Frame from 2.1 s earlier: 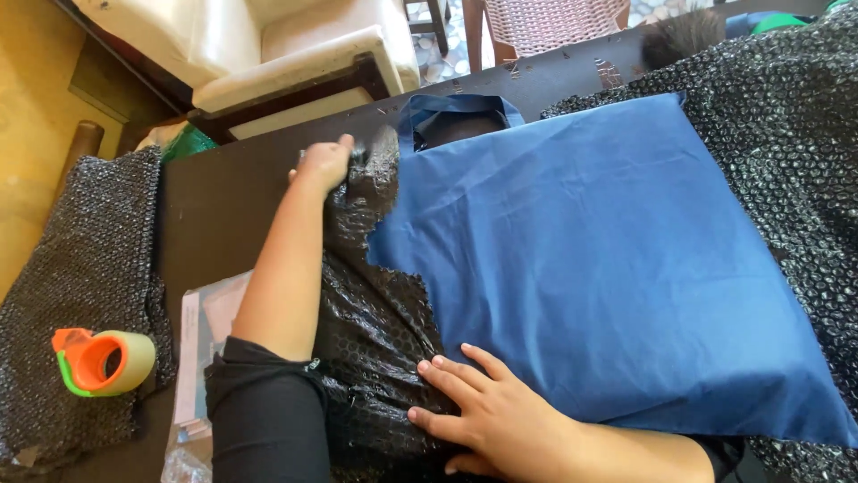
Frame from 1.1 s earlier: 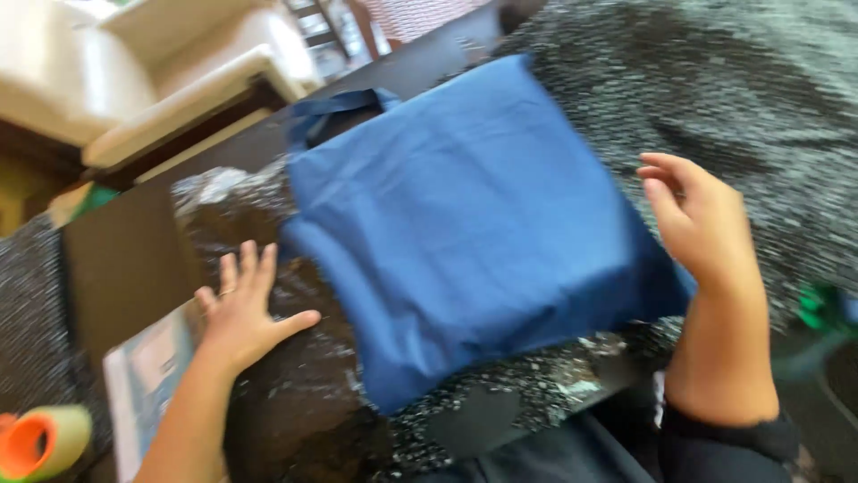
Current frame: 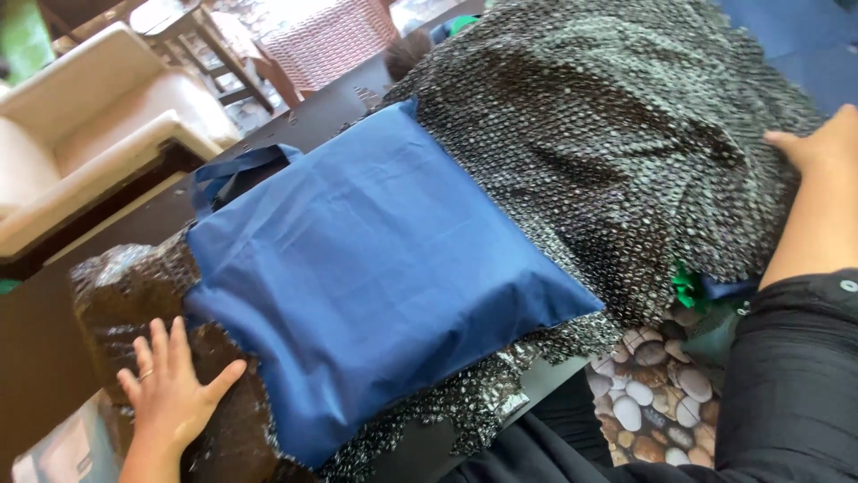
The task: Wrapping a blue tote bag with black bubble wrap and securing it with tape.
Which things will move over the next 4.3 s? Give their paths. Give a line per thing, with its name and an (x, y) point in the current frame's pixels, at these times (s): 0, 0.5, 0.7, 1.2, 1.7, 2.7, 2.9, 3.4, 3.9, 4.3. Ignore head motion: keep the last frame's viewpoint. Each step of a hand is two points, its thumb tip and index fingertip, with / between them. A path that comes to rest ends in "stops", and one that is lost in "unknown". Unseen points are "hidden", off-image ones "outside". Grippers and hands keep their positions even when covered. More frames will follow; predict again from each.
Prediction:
blue tote bag: (375, 268) (375, 268) (375, 268) (375, 268) (375, 268) hidden hidden hidden (70, 298) (30, 344)
large black bubble wrap sheet: (603, 154) (479, 213) (335, 266) (339, 293) (361, 315) (357, 339) (361, 341) (335, 336) (282, 309) (259, 320)
left hand: (243, 357)/(175, 320) (246, 358)/(175, 321) (232, 368)/(168, 330) (87, 363)/(141, 333) (183, 370)/(172, 347) (252, 411)/(217, 362) (248, 413)/(210, 363) (236, 410)/(187, 367) (277, 430)/(207, 384) (170, 425)/(165, 376)
right hand: (772, 132)/(847, 104) (354, 128)/(398, 151) (158, 470)/(157, 405) outside/(220, 437) outside outside (418, 468)/(393, 458) (406, 398)/(393, 357) (381, 249)/(354, 211) (368, 322)/(338, 273)

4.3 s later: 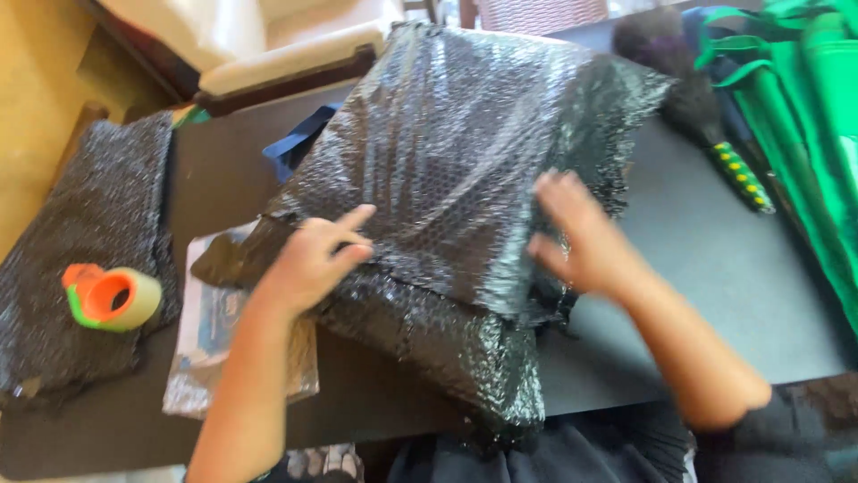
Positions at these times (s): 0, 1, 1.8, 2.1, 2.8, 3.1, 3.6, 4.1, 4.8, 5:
blue tote bag: (298, 141) (260, 236) (518, 379) (519, 381) (527, 363) (534, 365) (523, 368) (547, 362) stops
large black bubble wrap sheet: (456, 201) (432, 191) (505, 180) (513, 181) (504, 186) (506, 180) (502, 173) (535, 170) (511, 177) (512, 177)
left hand: (367, 249)/(367, 213) (353, 312)/(337, 281) (529, 282)/(538, 248) (328, 274)/(295, 240) (355, 305)/(304, 258) (288, 297)/(291, 297) (322, 345)/(309, 348) (421, 209)/(406, 157) (541, 260)/(516, 175) (554, 245)/(535, 173)
right hand: (535, 249)/(535, 192) (624, 257)/(593, 204) (597, 274)/(604, 264) (595, 250)/(610, 246) (637, 239)/(665, 189) (672, 233)/(711, 193) (686, 225)/(721, 190) (687, 135)/(683, 96) (618, 187)/(598, 159) (599, 182)/(590, 172)

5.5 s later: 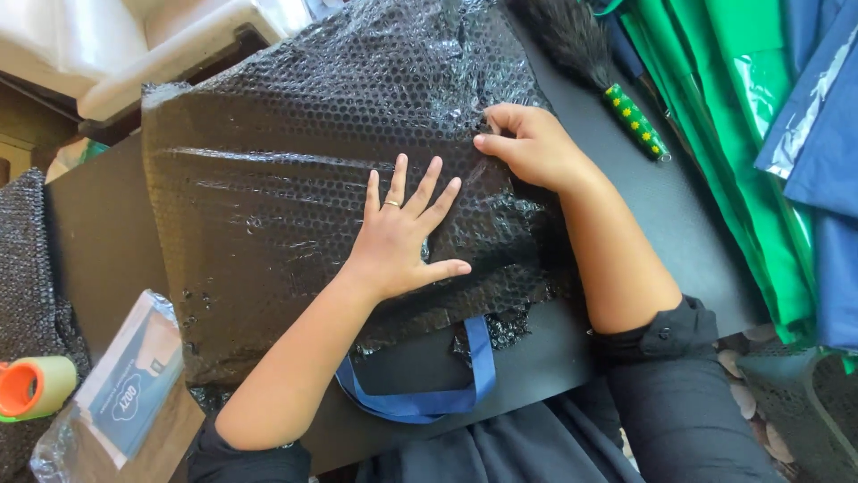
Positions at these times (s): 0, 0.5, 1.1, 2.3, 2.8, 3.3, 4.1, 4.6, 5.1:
large black bubble wrap sheet: (362, 195) (353, 192) (359, 196) (402, 175) (392, 175) (387, 177) (391, 175) (397, 174) (372, 186)
left hand: (469, 267)/(459, 185) (471, 265)/(463, 186) (485, 45)/(479, 2) outside outside outside outside (437, 91)/(417, 41) (478, 193)/(447, 108)
right hand: (478, 141)/(501, 147) (479, 150)/(465, 115) (470, 151)/(464, 125) (477, 149)/(470, 127) (476, 149)/(469, 126) (480, 150)/(470, 128) (483, 153)/(475, 125) (486, 146)/(478, 126) (509, 217)/(536, 191)

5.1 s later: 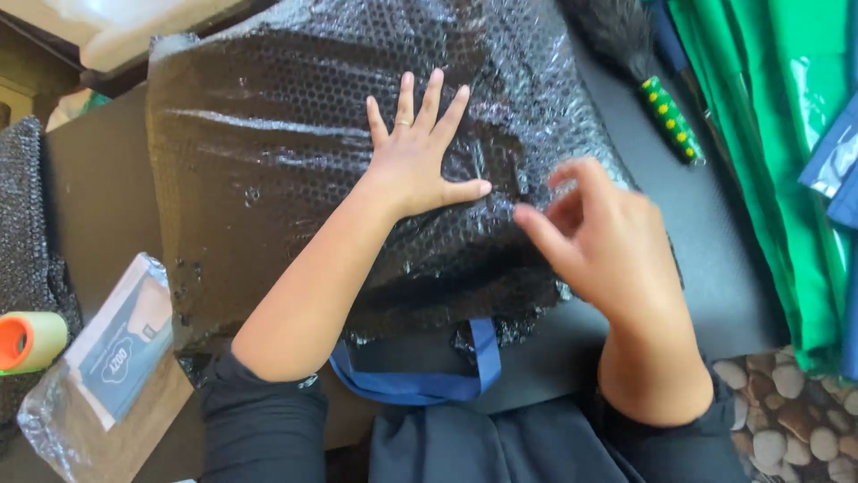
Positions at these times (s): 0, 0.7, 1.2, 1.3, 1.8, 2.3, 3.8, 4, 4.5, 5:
large black bubble wrap sheet: (375, 168) (369, 192) (378, 179) (385, 177) (411, 143) (438, 133) (375, 190) stops
orange tape dispenser with tape roll: (28, 341) (28, 341) (28, 341) (28, 341) (28, 341) (17, 332) (437, 341) (431, 340) (417, 341) (425, 332)
left hand: (489, 185)/(463, 89) (488, 182)/(456, 84) (501, 182)/(460, 140) (492, 185)/(458, 141) (15, 295)/outside (8, 353)/(0, 368) (445, 419)/(390, 313) (436, 410)/(387, 308) (430, 406)/(384, 306) (435, 393)/(405, 345)
right hand: (521, 215)/(552, 189) (539, 302)/(576, 303) (529, 274)/(531, 273) (529, 274)/(531, 272) (569, 265)/(571, 272) (628, 227)/(625, 265) (440, 374)/(465, 356) (459, 345)/(482, 345) (416, 323)/(433, 305) (429, 313)/(433, 322)

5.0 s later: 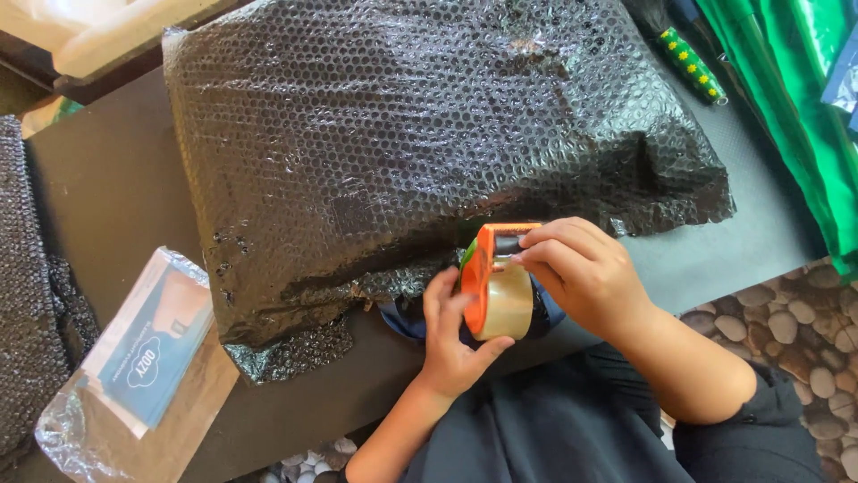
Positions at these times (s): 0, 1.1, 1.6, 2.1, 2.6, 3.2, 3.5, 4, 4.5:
orange tape dispenser with tape roll: (497, 282) (525, 313) (532, 327) (549, 338) (553, 341) (550, 346) (544, 355) (97, 416) (141, 442)
strip of clear tape: hidden hidden (618, 339) (633, 283) (626, 279) (586, 305) (663, 286) (729, 210) outside
left hand: (515, 339)/(476, 298) (538, 377)/(499, 339) (532, 392)/(502, 360) (547, 415)/(515, 360) (540, 407)/(510, 366) (531, 404)/(518, 365) (506, 409)/(508, 360) (132, 419)/(114, 392) (181, 346)/(139, 344)
right hand: (518, 249)/(523, 258) (561, 297)/(592, 317) (632, 345)/(680, 352) (640, 265)/(684, 270) (645, 277)/(690, 271) (579, 292)/(620, 295) (660, 283)/(691, 291) (712, 233)/(731, 222) (645, 58)/outside

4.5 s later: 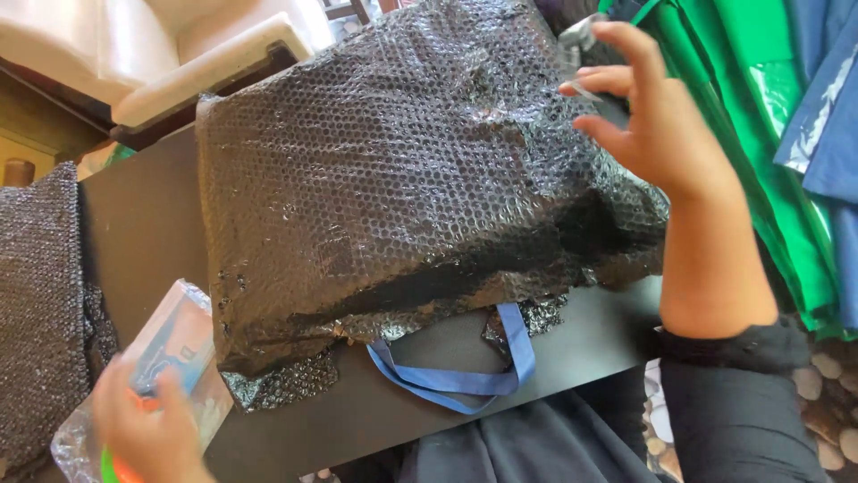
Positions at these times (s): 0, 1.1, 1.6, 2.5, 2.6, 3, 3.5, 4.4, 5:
large black bubble wrap sheet: (409, 188) (399, 186) (394, 195) (388, 194) (388, 193) (383, 188) (386, 194) stops
orange tape dispenser with tape roll: (127, 449) (141, 425) stops
strip of clear tape: (579, 54) (545, 80) (547, 76) (553, 77) (557, 73) (575, 73) (582, 76) (544, 76) (512, 69)
left hand: (179, 368)/(143, 363) (451, 227)/(448, 212) (480, 203)/(489, 148) (493, 179)/(499, 154) (492, 172)/(492, 155) (487, 157)/(489, 159) (508, 180)/(502, 171) (553, 200)/(504, 142) (551, 201)/(506, 141)
right hand: (577, 130)/(601, 37) (531, 148)/(573, 58) (531, 148)/(578, 61) (528, 147)/(578, 63) (526, 150)/(581, 62) (518, 150)/(603, 65) (524, 150)/(605, 66) (563, 100)/(550, 66) (532, 103)/(537, 55)

